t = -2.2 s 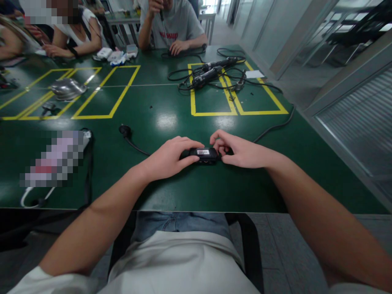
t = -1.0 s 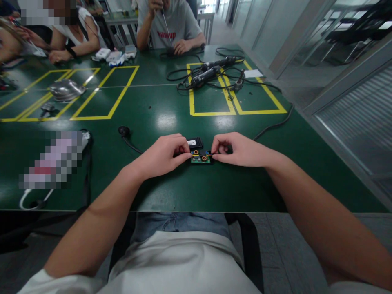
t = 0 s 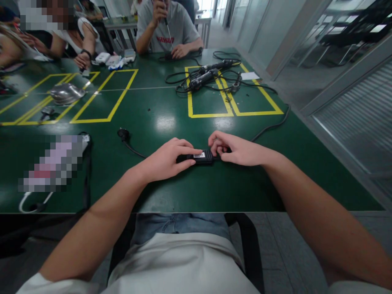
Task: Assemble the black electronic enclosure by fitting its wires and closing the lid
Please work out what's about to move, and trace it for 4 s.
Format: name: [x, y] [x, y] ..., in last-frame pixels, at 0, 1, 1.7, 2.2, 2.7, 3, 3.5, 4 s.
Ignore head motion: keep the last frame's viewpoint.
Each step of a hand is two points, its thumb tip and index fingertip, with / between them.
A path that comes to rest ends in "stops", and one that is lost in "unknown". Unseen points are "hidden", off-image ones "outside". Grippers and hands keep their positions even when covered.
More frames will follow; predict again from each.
black enclosure lid with white label: [200, 155] [192, 144] [194, 147] [194, 147] [194, 147] [191, 146] [202, 158] [192, 144]
left hand: [194, 162]/[203, 157] [187, 149]/[187, 145] [189, 159]/[186, 161] [187, 160]/[187, 161] [188, 157]/[190, 159] [187, 151]/[193, 147] [193, 166]/[203, 160] [184, 149]/[184, 147]
right hand: [221, 162]/[210, 149] [215, 162]/[215, 152] [212, 162]/[214, 160] [211, 161]/[215, 160] [213, 162]/[215, 160] [217, 161]/[214, 155] [221, 162]/[212, 150] [214, 162]/[216, 156]

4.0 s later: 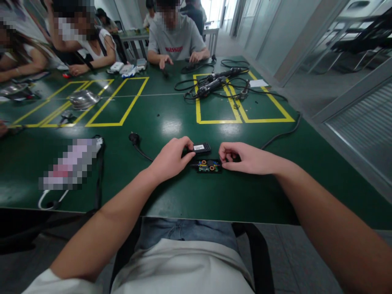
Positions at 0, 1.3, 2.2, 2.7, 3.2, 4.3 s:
black enclosure lid with white label: [200, 149] [201, 150] [208, 154] [201, 151] [201, 151] [197, 148]
left hand: [192, 154]/[192, 152] [194, 155]/[200, 149] [200, 158]/[206, 152] [195, 167]/[193, 168] [195, 164]/[192, 167] [195, 153]/[198, 147]

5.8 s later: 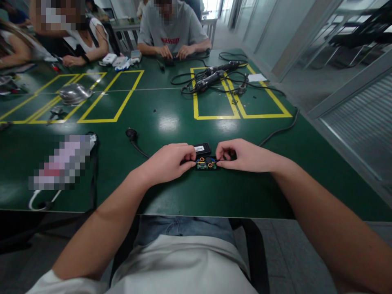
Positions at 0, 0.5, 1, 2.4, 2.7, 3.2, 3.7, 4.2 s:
black enclosure lid with white label: [200, 149] [200, 149] [198, 147] [197, 147] [197, 147] [197, 147] [193, 145] [207, 159]
left hand: [191, 164]/[190, 164] [191, 164]/[190, 165] [191, 153]/[196, 146] [193, 161]/[191, 163] [191, 161]/[192, 164] [193, 161]/[193, 164] [190, 150]/[196, 139] [200, 165]/[211, 158]
right hand: [216, 166]/[219, 163] [216, 165]/[219, 165] [225, 166]/[222, 159] [216, 165]/[218, 164] [216, 165]/[217, 164] [216, 166]/[220, 163] [217, 164]/[218, 157] [223, 165]/[222, 157]

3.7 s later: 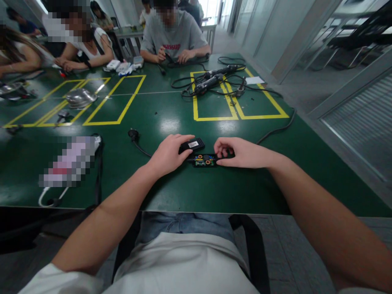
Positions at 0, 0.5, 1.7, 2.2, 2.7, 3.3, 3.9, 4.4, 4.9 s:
black enclosure lid with white label: [194, 145] [206, 158] [204, 143] [205, 143] [201, 145] [201, 145] [200, 148] [200, 148] [201, 144]
left hand: [191, 150]/[196, 139] [200, 164]/[211, 158] [192, 158]/[191, 161] [197, 153]/[205, 147] [196, 152]/[203, 143] [194, 151]/[195, 145] [192, 161]/[190, 163] [193, 159]/[191, 161] [193, 151]/[199, 140]
right hand: [216, 164]/[217, 157] [223, 164]/[221, 156] [216, 163]/[218, 160] [218, 164]/[220, 160] [226, 162]/[221, 155] [224, 163]/[220, 154] [215, 163]/[217, 161] [215, 164]/[216, 161] [226, 163]/[227, 154]

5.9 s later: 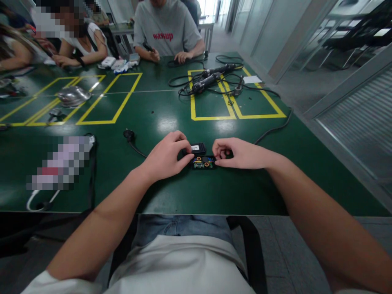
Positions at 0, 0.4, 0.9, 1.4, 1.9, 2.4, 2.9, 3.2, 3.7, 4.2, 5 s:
black enclosure lid with white label: [195, 149] [195, 148] [195, 148] [194, 148] [204, 162] [193, 148] [193, 148] [193, 148] [193, 143] [204, 161] [194, 145]
left hand: [192, 156]/[189, 156] [191, 161]/[187, 163] [189, 163]/[187, 165] [189, 152]/[195, 145] [198, 169]/[206, 161] [187, 153]/[187, 152] [189, 164]/[187, 166] [189, 165]/[187, 166] [188, 149]/[192, 140] [197, 168]/[205, 159] [188, 151]/[189, 144]
right hand: [214, 166]/[217, 159] [214, 164]/[217, 161] [212, 166]/[217, 163] [216, 168]/[221, 158] [221, 168]/[219, 156] [214, 169]/[215, 161] [215, 166]/[215, 163] [213, 166]/[217, 163] [220, 166]/[222, 156] [224, 168]/[221, 156] [215, 166]/[220, 156]

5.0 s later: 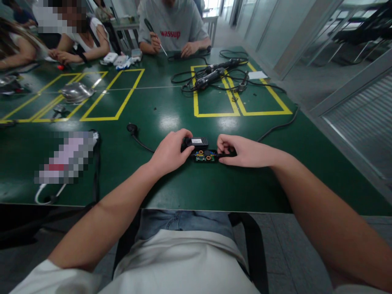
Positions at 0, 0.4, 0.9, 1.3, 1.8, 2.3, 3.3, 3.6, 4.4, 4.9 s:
black enclosure lid with white label: [197, 142] [197, 143] [197, 143] [197, 144] [196, 146] [206, 157] [204, 146] [198, 145] stops
left hand: [190, 147]/[191, 141] [192, 158]/[190, 159] [192, 157]/[189, 159] [194, 148]/[200, 146] [192, 151]/[199, 146] [200, 162]/[211, 156] [198, 154]/[202, 142] [190, 151]/[192, 149] [192, 160]/[189, 163] [192, 150]/[198, 146]
right hand: [218, 163]/[223, 153] [215, 160]/[217, 157] [215, 161]/[218, 159] [217, 162]/[221, 157] [219, 162]/[222, 155] [219, 163]/[221, 153] [219, 163]/[222, 155] [215, 162]/[218, 158] [214, 162]/[217, 159] [228, 161]/[219, 154]

